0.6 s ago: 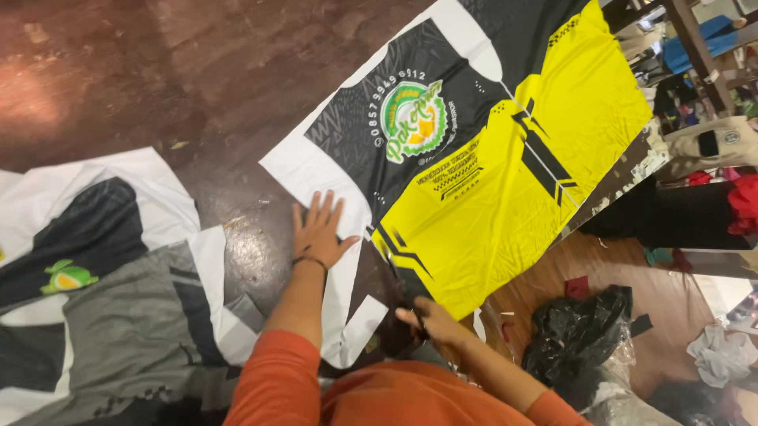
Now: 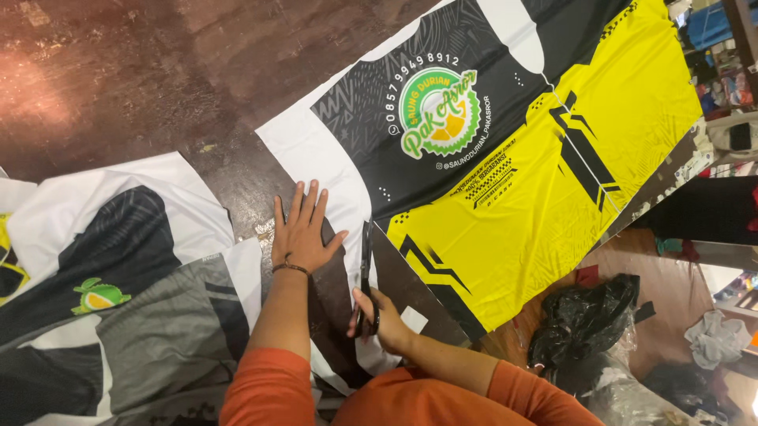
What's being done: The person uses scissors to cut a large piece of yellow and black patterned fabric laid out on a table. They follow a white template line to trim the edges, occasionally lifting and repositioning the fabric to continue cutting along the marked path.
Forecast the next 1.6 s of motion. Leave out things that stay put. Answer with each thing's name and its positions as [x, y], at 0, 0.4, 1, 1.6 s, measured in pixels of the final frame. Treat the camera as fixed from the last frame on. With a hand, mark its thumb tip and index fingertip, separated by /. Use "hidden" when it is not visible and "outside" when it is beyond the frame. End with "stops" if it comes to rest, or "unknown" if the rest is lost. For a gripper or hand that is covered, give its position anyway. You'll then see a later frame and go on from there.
black scissors: [366, 284] [346, 277] [345, 274] [360, 269]
right hand: [356, 295]/[359, 312] [338, 280]/[334, 301] [336, 279]/[337, 301] [346, 278]/[350, 298]

